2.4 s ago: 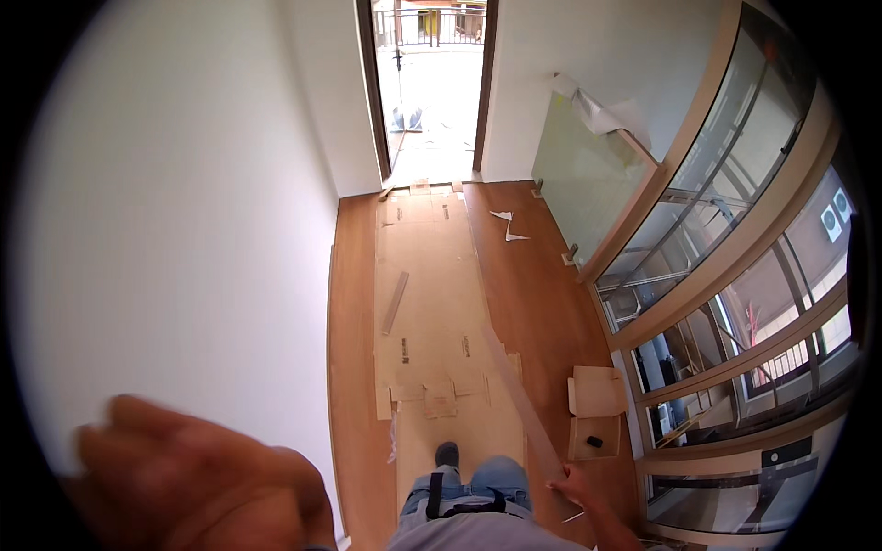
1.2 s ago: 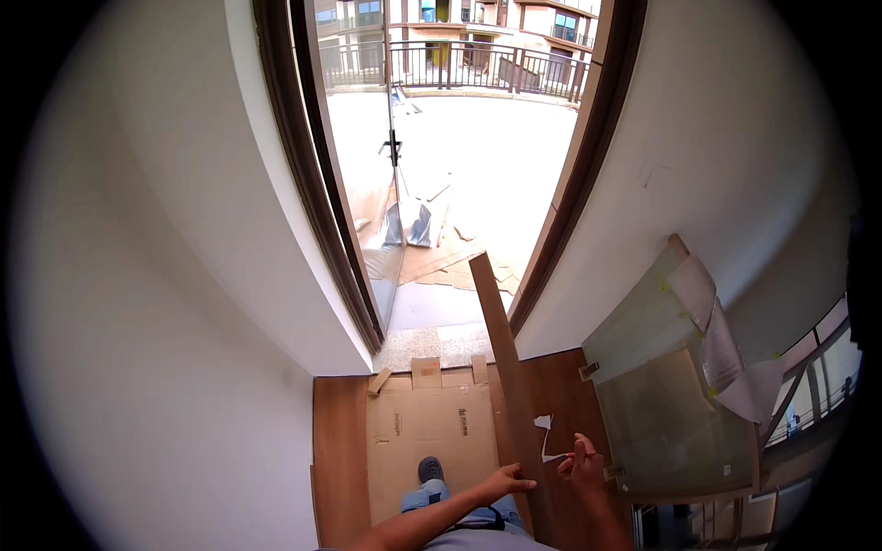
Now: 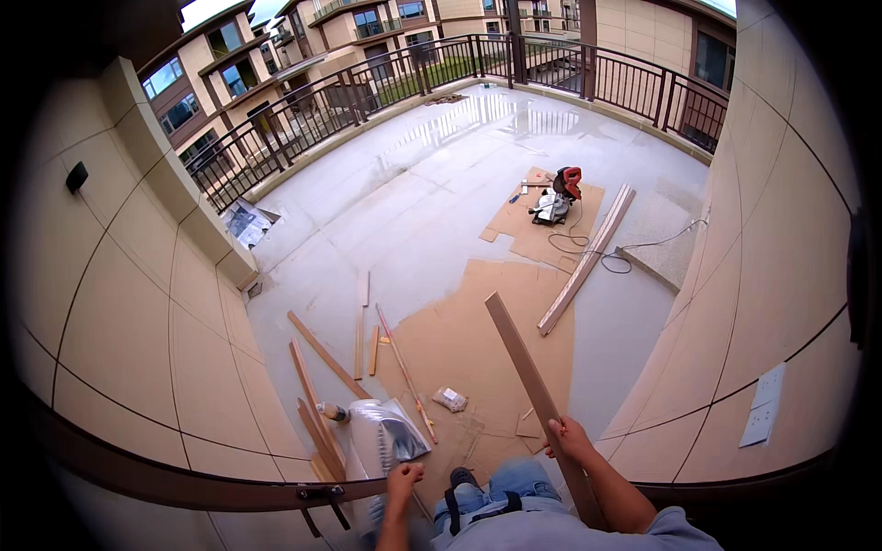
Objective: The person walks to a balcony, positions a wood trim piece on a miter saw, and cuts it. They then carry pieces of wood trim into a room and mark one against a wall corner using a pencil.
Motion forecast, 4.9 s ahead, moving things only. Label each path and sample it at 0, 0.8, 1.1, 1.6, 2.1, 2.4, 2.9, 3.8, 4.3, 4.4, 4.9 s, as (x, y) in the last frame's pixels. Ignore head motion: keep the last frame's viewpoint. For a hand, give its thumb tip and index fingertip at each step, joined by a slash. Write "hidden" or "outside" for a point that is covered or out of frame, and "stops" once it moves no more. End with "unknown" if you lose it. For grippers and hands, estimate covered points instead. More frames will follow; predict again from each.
long brown wood trim piece: (542, 399) (549, 265) (540, 244) (540, 222) (539, 237) (547, 249) (551, 236) (552, 230) stops
red pencil: hidden hidden (539, 271) (543, 239) (541, 250) (549, 260) (553, 244) (554, 235) stops
left hand: (419, 464)/(422, 470) (407, 351)/(406, 358) (410, 291)/(406, 297) (442, 175)/(440, 179) (483, 193)/(482, 195) (526, 207)/(530, 207) (536, 206)/(541, 205) (593, 178)/(591, 181) (569, 181)/(572, 179) (567, 183)/(570, 180) (564, 186)/(568, 183)
right hand: (553, 421)/(551, 428) (554, 292)/(557, 301) (537, 264)/(542, 271) (528, 236)/(533, 240) (535, 247)/(538, 249) (540, 258)/(544, 260) (546, 242)/(554, 242) (548, 235)/(551, 235) stops

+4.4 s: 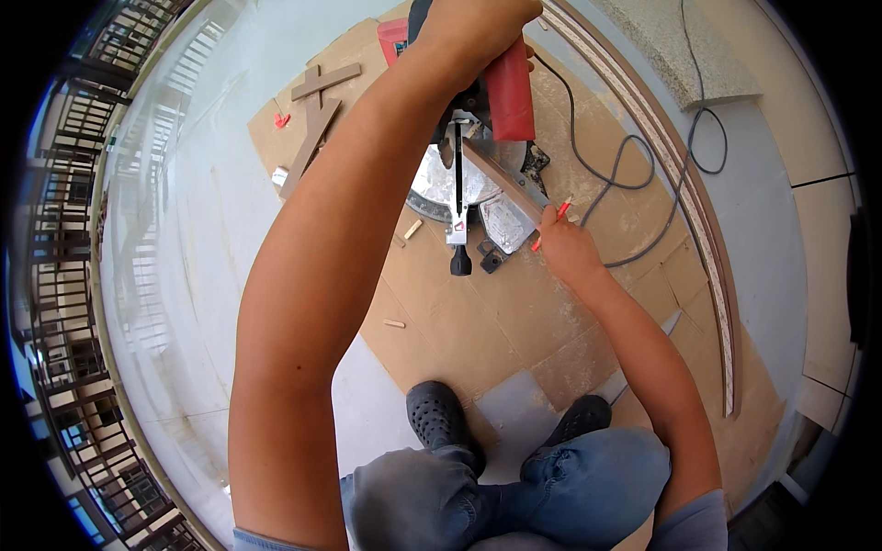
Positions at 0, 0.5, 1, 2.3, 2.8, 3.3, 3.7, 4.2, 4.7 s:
long brown wood trim piece: (526, 205) (531, 204) (525, 197) (523, 197) (525, 198) (529, 204) (532, 209) (535, 215) (553, 242)
red pencil: (560, 215) (561, 215) (555, 209) (554, 208) (555, 205) (562, 203) (567, 197) (574, 229) (584, 260)
miter saw with red handle: (469, 124) (474, 141) (472, 144) (473, 141) (476, 156) (462, 170) (456, 159) (467, 122) (469, 117)
left hand: (534, 5)/outside (549, 38)/(511, 6) (547, 50)/(507, 7) (544, 36)/(522, 3) (553, 69)/(523, 23) (548, 122)/(528, 70) (537, 163)/(510, 103) outside outside
right hand: (549, 236)/(552, 226) (544, 226)/(556, 225) (546, 222)/(549, 215) (546, 224)/(549, 214) (546, 223)/(548, 214) (549, 221)/(553, 213) (542, 217)/(549, 212) (549, 242)/(561, 213) (562, 280)/(573, 243)

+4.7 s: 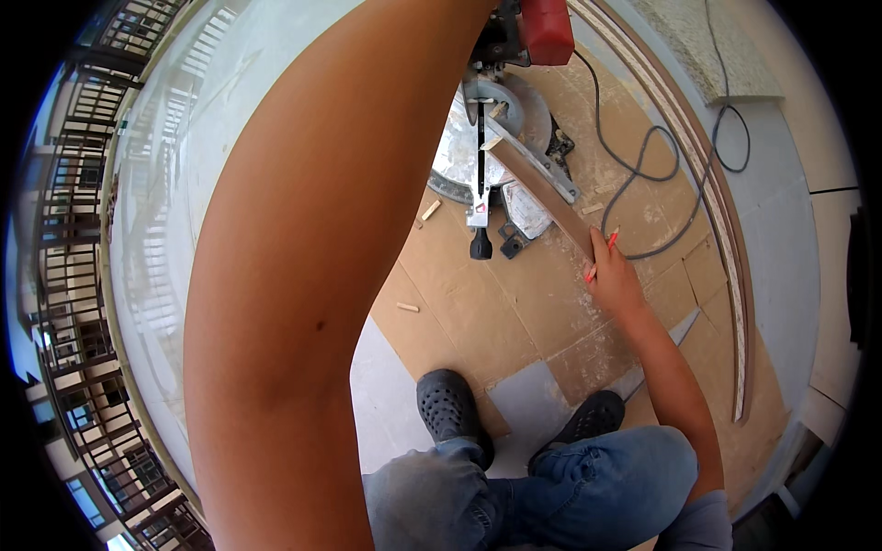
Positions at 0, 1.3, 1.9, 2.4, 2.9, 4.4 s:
long brown wood trim piece: (575, 227) (561, 205) (568, 208) (571, 215) (651, 298) hidden
red pencil: (606, 248) (591, 231) (593, 230) (599, 241) (685, 317) hidden
miter saw with red handle: (493, 94) (507, 144) (510, 181) (466, 150) (489, 97) hidden
left hand: outside (581, 8)/outside (581, 71)/(559, 30) (568, 69)/(542, 25) outside unknown
right hand: (582, 267)/(596, 230) (570, 222)/(569, 212) (569, 221)/(569, 212) (576, 231)/(577, 217) (654, 333)/(673, 287) unknown

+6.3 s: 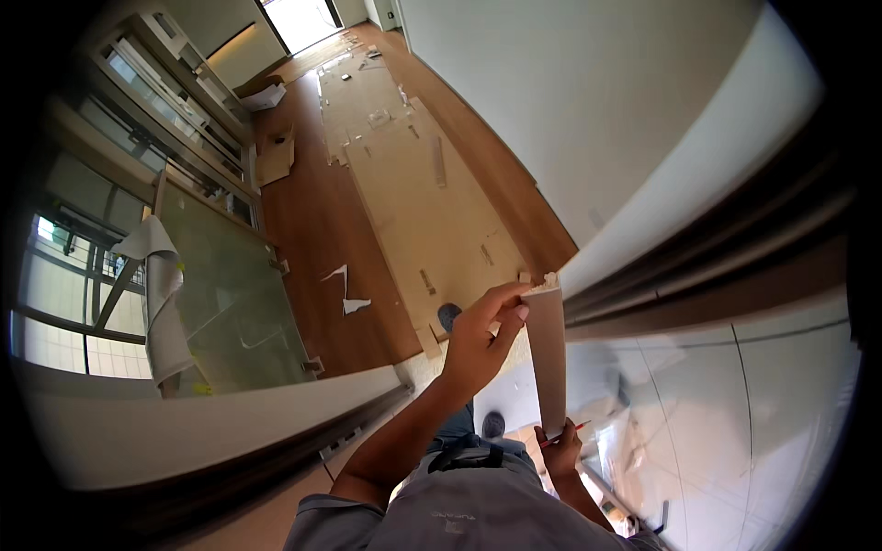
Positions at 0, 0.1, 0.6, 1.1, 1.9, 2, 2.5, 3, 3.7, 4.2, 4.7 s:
long brown wood trim piece: (550, 365) (539, 311) (464, 141) (421, 72) (335, 25) (337, 21) (346, 4) (377, 4) outside outside outside
red pencil: (575, 428) (573, 387) (520, 219) (436, 88) (353, 23) (353, 20) (363, 6) (374, 6) hidden hidden hidden
left hand: (521, 314)/(522, 292) (504, 242)/(504, 232) (416, 70)/(415, 76) (354, 45)/(356, 49) (341, 21)/(347, 27) (341, 18)/(347, 24) outside/(350, 3) outside outside outside outside
right hand: (534, 431)/(560, 419) (532, 393)/(558, 379) (484, 234)/(504, 216) (416, 99)/(431, 89) (340, 33)/(348, 26) (339, 30)/(348, 23) (355, 7)/(358, 11) (371, 7)/(373, 7) outside outside outside

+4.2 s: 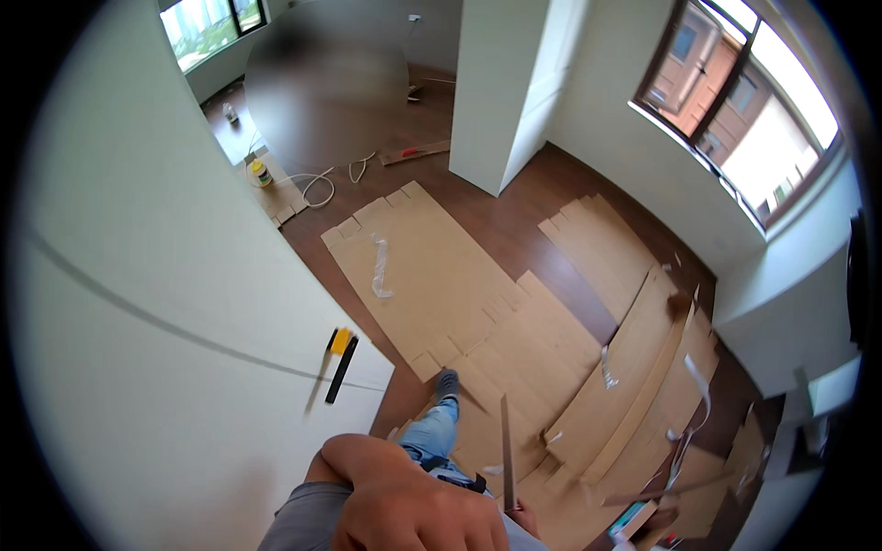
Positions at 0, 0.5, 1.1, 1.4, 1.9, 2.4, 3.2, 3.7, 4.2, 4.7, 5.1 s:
long brown wood trim piece: (509, 468) (536, 323) (488, 200) (453, 175) (425, 132) (419, 73) (458, 64) (491, 98) (505, 128) stops
red pencil: hidden hidden hidden hidden (434, 139) (423, 79) hidden hidden hidden hidden hidden
left hand: outside (491, 38)/(505, 9) (400, 21)/(411, 14) (363, 32)/(373, 27) (377, 84)/(380, 87) (403, 74)/(403, 80) (458, 66)/(457, 71) (491, 96)/(490, 99) (504, 126)/(504, 127) stops
right hand: (503, 513)/(506, 506) (553, 360)/(550, 352) (502, 213)/(501, 209) (471, 183)/(472, 183) (431, 138)/(431, 138) (419, 78)/(424, 78) (441, 66)/(448, 69) (464, 105)/(467, 106) (479, 143)/(481, 143) (481, 146)/(482, 147) (483, 149)/(483, 150)

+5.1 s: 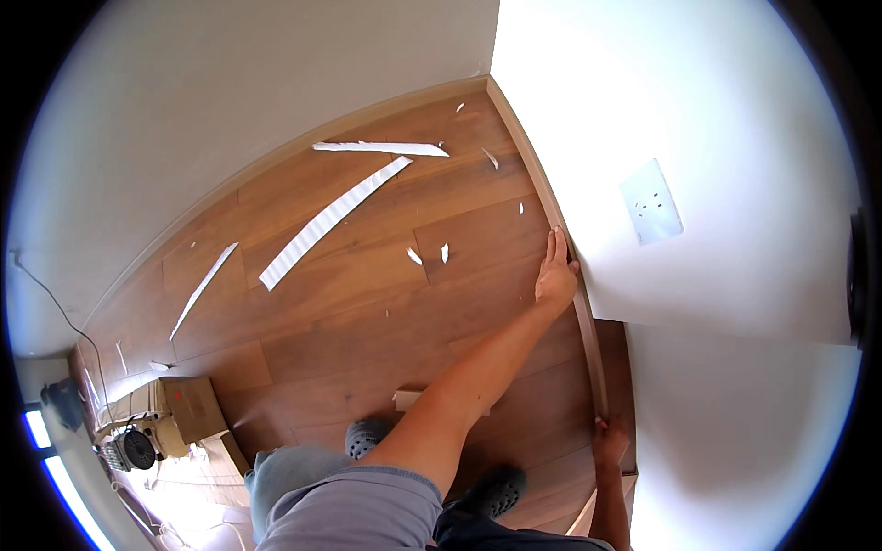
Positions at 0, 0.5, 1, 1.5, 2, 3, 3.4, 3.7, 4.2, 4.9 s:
long brown wood trim piece: (562, 231) (562, 236) (563, 247) (562, 237) (557, 206) (554, 206) (553, 209) (552, 209) (554, 219) (555, 234)
left hand: (573, 264)/(554, 230) (571, 262)/(553, 228) (571, 262)/(553, 217) (571, 265)/(552, 206) (540, 179)/(535, 152) (533, 183)/(530, 154) (532, 181)/(529, 152) (529, 179)/(527, 151) (544, 196)/(533, 162) (570, 278)/(549, 214)
right hand: (597, 420)/(605, 425) (594, 420)/(603, 425) (597, 415)/(605, 420) (591, 391)/(606, 396) (597, 387)/(613, 393) (592, 397)/(608, 405) (591, 388)/(605, 396) (590, 385)/(604, 393) (588, 363)/(601, 377) (585, 361)/(597, 375)

